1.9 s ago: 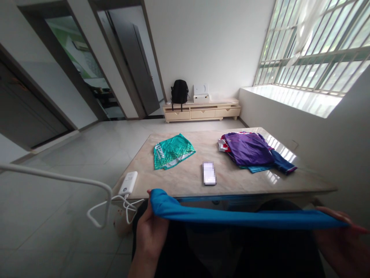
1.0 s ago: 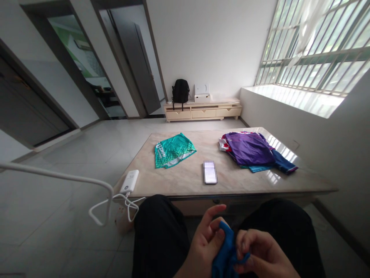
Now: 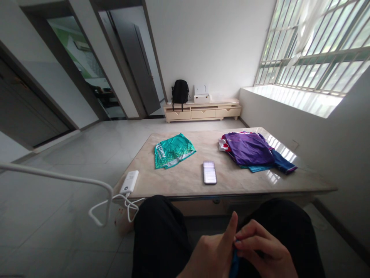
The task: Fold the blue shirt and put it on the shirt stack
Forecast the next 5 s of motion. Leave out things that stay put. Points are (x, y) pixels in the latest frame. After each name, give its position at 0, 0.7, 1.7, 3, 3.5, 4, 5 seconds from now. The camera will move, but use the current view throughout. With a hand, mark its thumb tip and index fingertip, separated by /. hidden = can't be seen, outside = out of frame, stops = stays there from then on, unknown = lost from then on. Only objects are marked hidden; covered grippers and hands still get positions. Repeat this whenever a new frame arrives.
blue shirt: (234, 261) (238, 236) (227, 228) (224, 239) (223, 241) (227, 238) (233, 233)
left hand: (234, 251)/(235, 217) (217, 244)/(217, 245) (185, 214)/(187, 211) (180, 225)/(184, 220) (182, 227)/(182, 223) (189, 233)/(198, 237) (190, 231)/(197, 232)
right hand: (238, 247)/(237, 252) (268, 213)/(265, 210) (271, 223)/(258, 215) (265, 238)/(256, 233) (264, 243)/(254, 240) (268, 228)/(258, 224) (276, 219)/(271, 220)

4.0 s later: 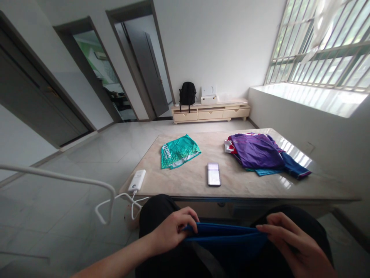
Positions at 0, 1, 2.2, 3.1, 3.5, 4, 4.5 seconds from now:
blue shirt: (225, 241) (231, 237) (173, 49) (196, 204) (189, 167) (192, 168) (190, 170)
left hand: (189, 233)/(197, 237) (189, 231)/(195, 232) (146, 56)/(143, 51) (171, 247)/(173, 248) (169, 151)/(168, 150) (181, 191)/(180, 186) (172, 188)/(175, 188)
right hand: (269, 235)/(259, 230) (279, 227)/(273, 227) (218, 41)/(211, 43) (237, 244)/(235, 248) (205, 143)/(206, 142) (207, 187)/(208, 184) (202, 185)/(202, 184)

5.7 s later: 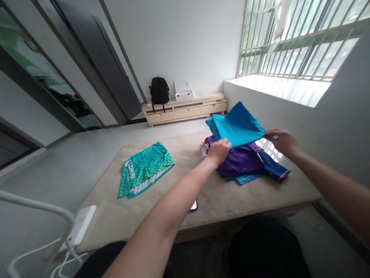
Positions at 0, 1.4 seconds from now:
blue shirt: (237, 127) (226, 160)
left hand: (227, 148)/(228, 149) (143, 185)/(141, 184)
right hand: (263, 135)/(264, 135) (191, 217)/(201, 194)

